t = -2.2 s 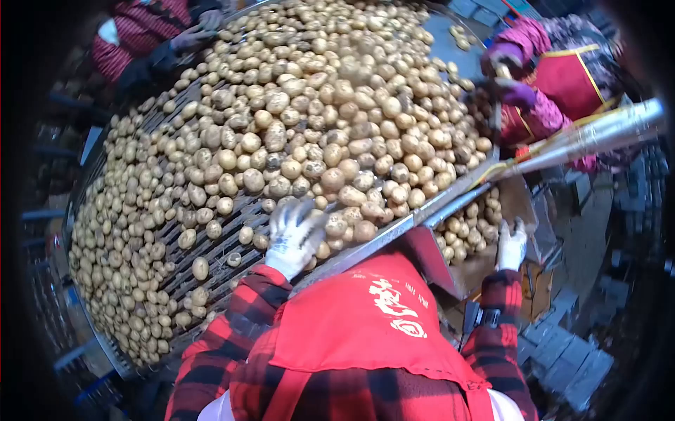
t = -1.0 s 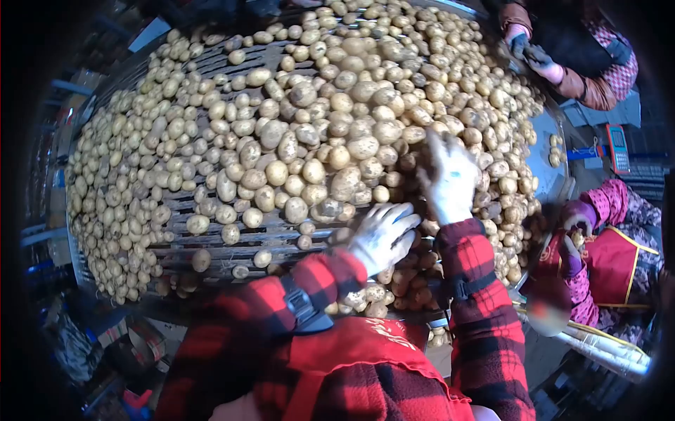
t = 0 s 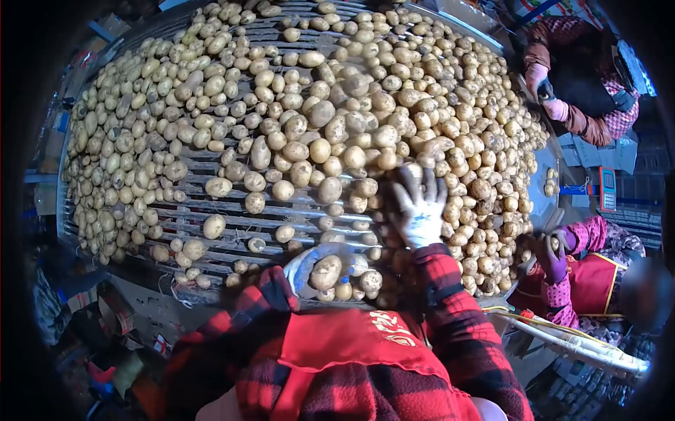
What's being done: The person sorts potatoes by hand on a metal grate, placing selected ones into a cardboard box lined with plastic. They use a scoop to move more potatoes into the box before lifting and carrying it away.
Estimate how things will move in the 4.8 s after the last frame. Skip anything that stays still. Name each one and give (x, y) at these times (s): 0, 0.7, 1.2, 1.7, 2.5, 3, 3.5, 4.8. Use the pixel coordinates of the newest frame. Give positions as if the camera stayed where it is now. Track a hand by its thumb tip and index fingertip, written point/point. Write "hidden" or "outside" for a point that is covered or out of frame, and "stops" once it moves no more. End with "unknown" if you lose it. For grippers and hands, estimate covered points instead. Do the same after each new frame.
large oval potato: (325, 272) (313, 242) (339, 245) (359, 263) (445, 386) hidden hidden hidden
left hand: (347, 261)/(361, 261) (319, 214)/(334, 205) (356, 209)/(372, 221) (359, 240)/(376, 233) (389, 286)/(393, 276) (382, 287)/(389, 280) (352, 214)/(359, 199) (385, 303)/(404, 298)
right hand: (392, 204)/(394, 174) (344, 98)/(339, 89) (372, 201)/(371, 180) (471, 309)/(464, 302) (443, 383)/(452, 378) (433, 266)/(449, 250) (416, 163)/(423, 149) (445, 315)/(460, 305)

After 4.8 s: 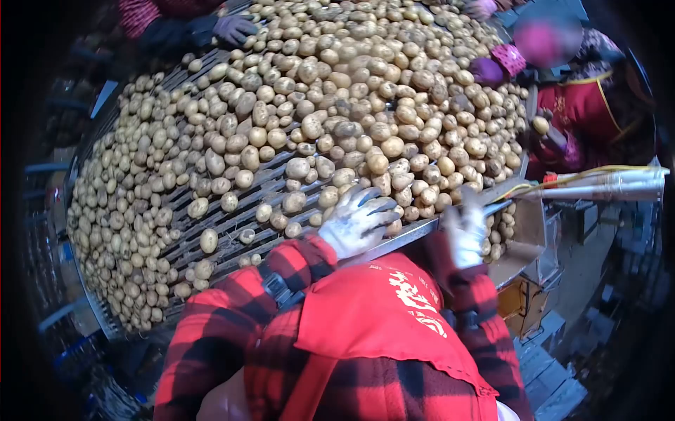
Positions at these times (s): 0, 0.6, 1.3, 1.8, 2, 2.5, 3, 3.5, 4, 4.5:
left hand: (377, 227)/(391, 212) (297, 192)/(294, 170) (297, 206)/(297, 191) (257, 214)/(251, 201) (277, 224)/(269, 210) (288, 229)/(292, 216) (293, 224)/(324, 220) (303, 250)/(313, 236) (324, 264)/(333, 252) (290, 243)/(319, 235)
right hand: (452, 214)/(463, 195) (410, 94)/(409, 83) (386, 144)/(379, 119) (349, 209)/(335, 194) (389, 180)/(383, 164) (387, 181)/(386, 162) (354, 163)/(355, 155) (281, 187)/(272, 177) (483, 228)/(493, 208) (332, 215)/(332, 197)

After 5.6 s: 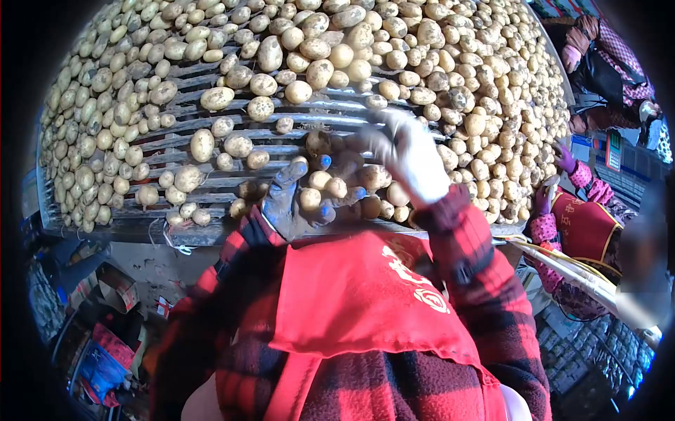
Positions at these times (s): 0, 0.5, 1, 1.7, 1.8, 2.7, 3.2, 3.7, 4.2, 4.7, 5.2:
handful of small potatoes: (322, 189) (296, 212) (279, 232) (265, 255) (263, 251) (262, 239) (306, 221) (424, 235) (489, 232) (510, 289) hidden
round yellow potato: hidden hidden hidden (301, 206) (301, 206) (301, 206) (416, 217) (505, 313) hidden hidden hidden
left hand: (305, 165)/(329, 163) (286, 190)/(308, 184) (267, 213)/(291, 201) (250, 237)/(272, 222) (247, 232)/(271, 218) (243, 216)/(266, 202) (288, 202)/(308, 191) (435, 211)/(449, 211) (494, 238)/(502, 215) (491, 263)/(508, 257) (377, 231)/(392, 220)
right hand: (361, 133)/(368, 115) (369, 102)/(361, 90) (304, 121)/(294, 117) (323, 164)/(326, 154) (325, 155)/(328, 149) (353, 188)/(358, 177) (427, 228)/(419, 214) (516, 308)/(515, 304) (508, 243)/(502, 231) (520, 294)/(519, 291) (505, 263)/(513, 257)

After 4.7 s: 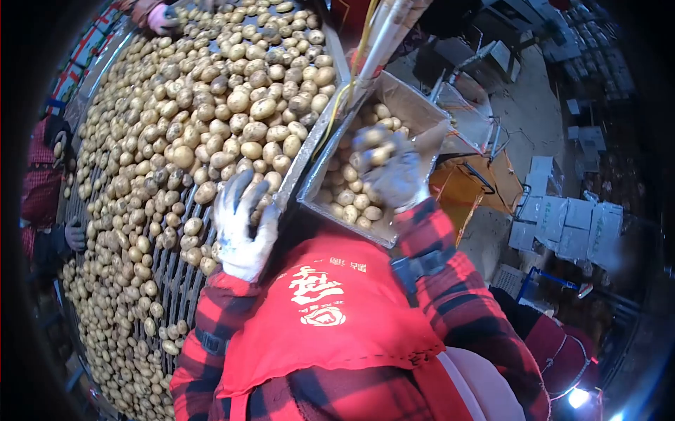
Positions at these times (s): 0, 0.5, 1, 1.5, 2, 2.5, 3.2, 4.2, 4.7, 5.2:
handful of small potatoes: hidden hidden hidden hidden hidden (212, 322) (196, 344) (224, 371) (215, 377) (196, 336)
left hand: (267, 212)/(264, 185) (219, 301)/(209, 290) (207, 318)/(188, 313) (224, 272)/(207, 255) (169, 323)/(166, 318) (200, 314)/(201, 295) (183, 343)/(185, 339) (209, 369)/(211, 349) (202, 376)/(200, 360) (187, 356)/(186, 345)
right hand: (395, 133)/(389, 133) (341, 144)/(343, 124) (148, 237)/(134, 227) (229, 244)/(216, 226) (215, 227)/(204, 219) (185, 258)/(178, 260) (171, 329)/(163, 317) (190, 301)/(183, 300) (192, 340)/(184, 337) (175, 262)/(161, 253)

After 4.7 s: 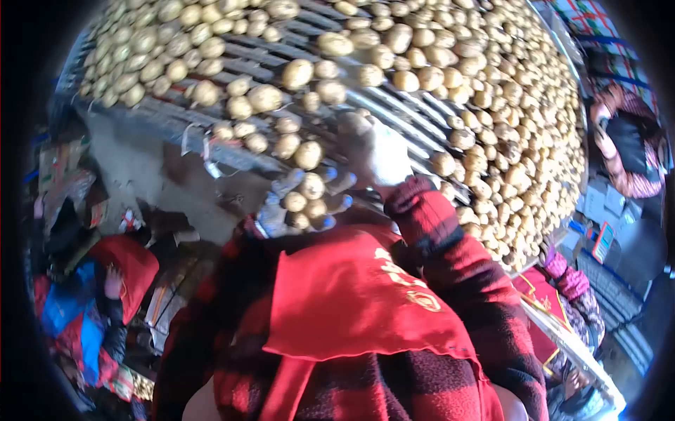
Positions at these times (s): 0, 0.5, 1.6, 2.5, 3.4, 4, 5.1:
handful of small potatoes: (306, 201) (387, 183) (421, 136) (407, 125) (425, 143) (476, 215) (494, 319)
left hand: (298, 169)/(335, 174) (340, 146)/(366, 155) (416, 107)/(439, 116) (393, 90)/(421, 103) (415, 109)/(439, 124) (485, 190)/(486, 206) (510, 308)/(500, 318)
right hand: (347, 147)/(345, 128) (455, 160)/(470, 147) (469, 145)/(472, 125) (489, 113)/(491, 101) (474, 117)/(473, 116) (489, 239)/(480, 216) (456, 322)/(459, 332)

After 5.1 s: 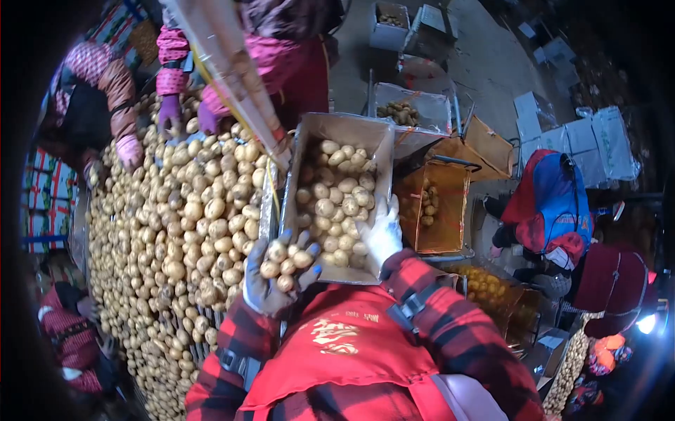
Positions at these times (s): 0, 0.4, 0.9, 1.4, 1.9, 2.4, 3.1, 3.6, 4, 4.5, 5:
handful of small potatoes: (285, 263) (408, 114) hidden hidden hidden hidden hidden hidden hidden hidden hidden
left hand: (259, 238)/(287, 233) (383, 99)/(405, 106) (218, 285)/(222, 272) outside (223, 419)/(222, 419) (174, 322)/(171, 328) (215, 406)/(205, 408) outside outside outside outside
right hand: (361, 215)/(381, 189) (368, 218)/(378, 195) (366, 216)/(374, 199) (189, 355)/(173, 352) (212, 411)/(210, 411) (176, 314)/(174, 315) (191, 382)/(185, 392) outside outside outside outside

